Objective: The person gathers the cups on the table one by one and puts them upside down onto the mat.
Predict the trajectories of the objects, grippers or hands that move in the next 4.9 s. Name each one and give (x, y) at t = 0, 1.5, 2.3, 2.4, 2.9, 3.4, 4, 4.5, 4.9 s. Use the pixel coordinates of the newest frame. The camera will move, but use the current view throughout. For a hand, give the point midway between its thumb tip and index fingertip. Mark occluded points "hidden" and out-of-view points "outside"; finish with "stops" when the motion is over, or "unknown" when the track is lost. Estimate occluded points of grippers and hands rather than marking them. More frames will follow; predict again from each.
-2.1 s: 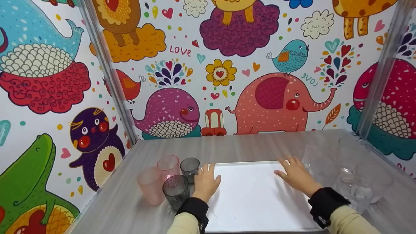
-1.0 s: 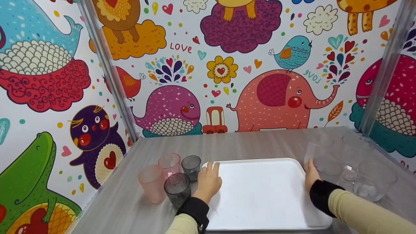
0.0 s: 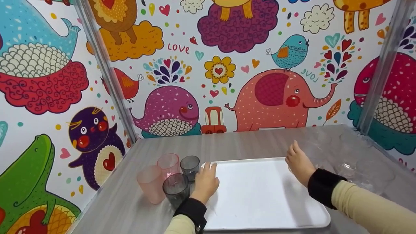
frosted white cup: (307, 158) (264, 158) (250, 168) (249, 168) (223, 164) (213, 166) (215, 166) (214, 165) (211, 162)
left hand: (216, 174) (226, 171) (243, 172) (242, 171) (214, 158) (212, 157) (209, 158) (216, 155) (193, 161)
right hand: (293, 164) (267, 163) (250, 173) (249, 172) (262, 168) (277, 178) (285, 183) (304, 169) unknown

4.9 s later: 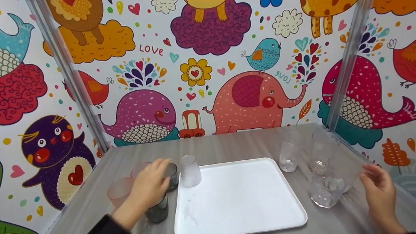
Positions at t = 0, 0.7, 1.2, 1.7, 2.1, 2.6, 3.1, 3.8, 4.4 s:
clear faceted glass: (326, 190) (328, 189) (327, 189) (311, 171) (284, 159) (261, 168) (246, 172) (216, 177) (191, 192)
left hand: (170, 171) (134, 194) (134, 196) (141, 197) (164, 196) (216, 178) (245, 177) (213, 178) (193, 187)

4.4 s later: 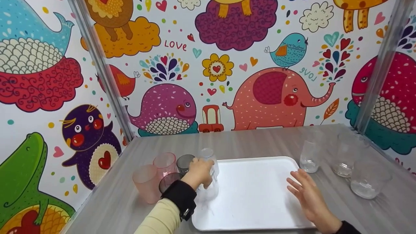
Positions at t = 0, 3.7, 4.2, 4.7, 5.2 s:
clear faceted glass: (208, 183) (200, 180) stops
frosted pink cup: (147, 184) (143, 163) (171, 142) (200, 144) (218, 150)
left hand: (210, 179) (141, 157) (156, 137) (181, 143) (200, 149)

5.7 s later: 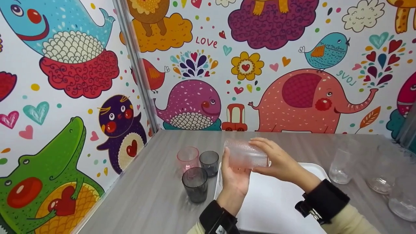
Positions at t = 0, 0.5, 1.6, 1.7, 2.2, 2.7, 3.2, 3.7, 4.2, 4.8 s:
frosted pink cup: (247, 155) (247, 162) (228, 205) stops
large dark gray glass: (195, 185) (195, 185) (195, 185) (195, 185) (195, 185) (195, 184) (196, 183) (195, 182) (205, 152) (247, 147)
left hand: (229, 151) (204, 152) (172, 162) (171, 162) (170, 167) (186, 184) (194, 183) (193, 182) (200, 152) (234, 147)
right hand: (251, 160) (256, 163) (222, 196) (222, 196) (221, 194) (274, 172) (305, 180) (306, 180) (310, 182) (306, 177)

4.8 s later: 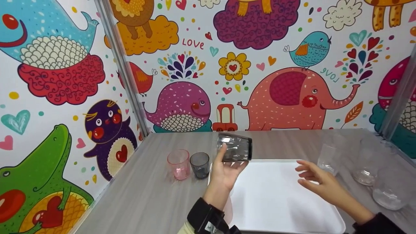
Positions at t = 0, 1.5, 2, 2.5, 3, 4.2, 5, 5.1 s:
large dark gray glass: (235, 148) (247, 147) (242, 161) stops
transparent pink glass: (179, 164) (179, 164) (179, 164) (179, 164) (179, 164) (178, 164) (175, 155) (174, 152)
left hand: (223, 148) (197, 154) (173, 167) (171, 171) (172, 174) (176, 163) (173, 155) (172, 151)
right hand: (294, 173) (253, 145) (241, 157) (238, 159) (249, 149) (306, 200) (308, 205) (307, 205)

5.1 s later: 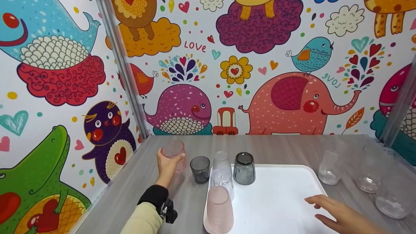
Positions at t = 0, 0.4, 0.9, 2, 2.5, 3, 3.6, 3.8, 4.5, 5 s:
transparent pink glass: (174, 156) (191, 145) (213, 142) (233, 152) (249, 155) (253, 179) (247, 188) stops
left hand: (172, 155) (180, 146) (205, 146) (222, 153) (212, 155) (201, 158) (198, 160) (197, 161) (182, 165) (186, 171)
right hand: (310, 213) (309, 213) (305, 211) (242, 152) (256, 154) (250, 170) (239, 181) (240, 181) (314, 147) outside

